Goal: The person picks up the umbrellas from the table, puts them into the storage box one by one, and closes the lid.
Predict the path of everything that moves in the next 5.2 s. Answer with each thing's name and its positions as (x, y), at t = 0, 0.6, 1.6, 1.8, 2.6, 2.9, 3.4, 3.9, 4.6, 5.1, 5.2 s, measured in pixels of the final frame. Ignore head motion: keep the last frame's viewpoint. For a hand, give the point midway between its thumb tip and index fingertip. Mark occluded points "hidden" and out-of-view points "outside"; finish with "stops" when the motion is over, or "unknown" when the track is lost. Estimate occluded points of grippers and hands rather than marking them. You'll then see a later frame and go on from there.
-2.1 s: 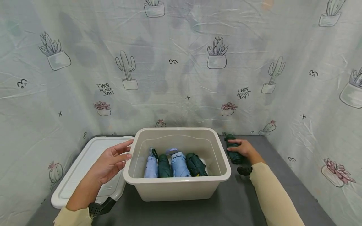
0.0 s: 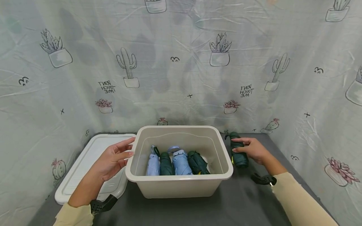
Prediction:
dark green folded umbrella: (238, 150) (239, 146) (211, 146) (207, 149) (202, 157) (200, 157) (195, 160) stops
right hand: (232, 146) (231, 139) (202, 139) (198, 142) (192, 152) (190, 154) (192, 156) (193, 151) (195, 145) (205, 144) (208, 145)

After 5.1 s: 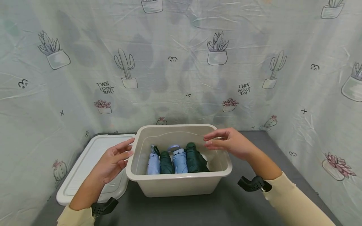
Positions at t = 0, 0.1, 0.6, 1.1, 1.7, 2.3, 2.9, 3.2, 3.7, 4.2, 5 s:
left hand: (131, 146) (130, 146) (125, 147) (116, 151) (103, 154) (101, 157) (103, 158) (104, 158) stops
right hand: (205, 142) (207, 143) (217, 145) (217, 161) (216, 175) (219, 179) (221, 179) stops

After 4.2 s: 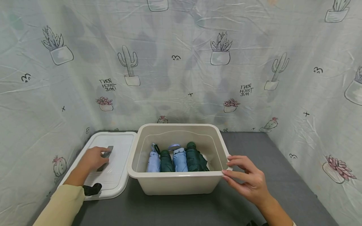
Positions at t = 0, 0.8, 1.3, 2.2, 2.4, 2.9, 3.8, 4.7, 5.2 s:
white box lid with gray handle: (101, 163) (101, 163) (101, 163) (99, 155) (101, 152) (103, 147) (127, 142) (160, 142) (172, 143)
left hand: (104, 157) (105, 158) (104, 158) (101, 149) (101, 146) (102, 141) (127, 134) (160, 136) (173, 140)

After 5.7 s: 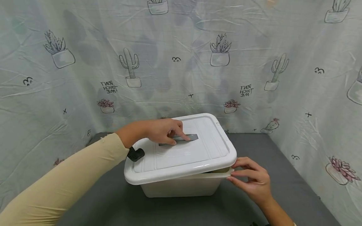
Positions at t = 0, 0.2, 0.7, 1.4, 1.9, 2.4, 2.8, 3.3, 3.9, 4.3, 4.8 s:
left hand: (181, 143) (181, 143) (183, 146) (184, 148) (180, 147) (159, 137) (145, 135) (147, 137) unknown

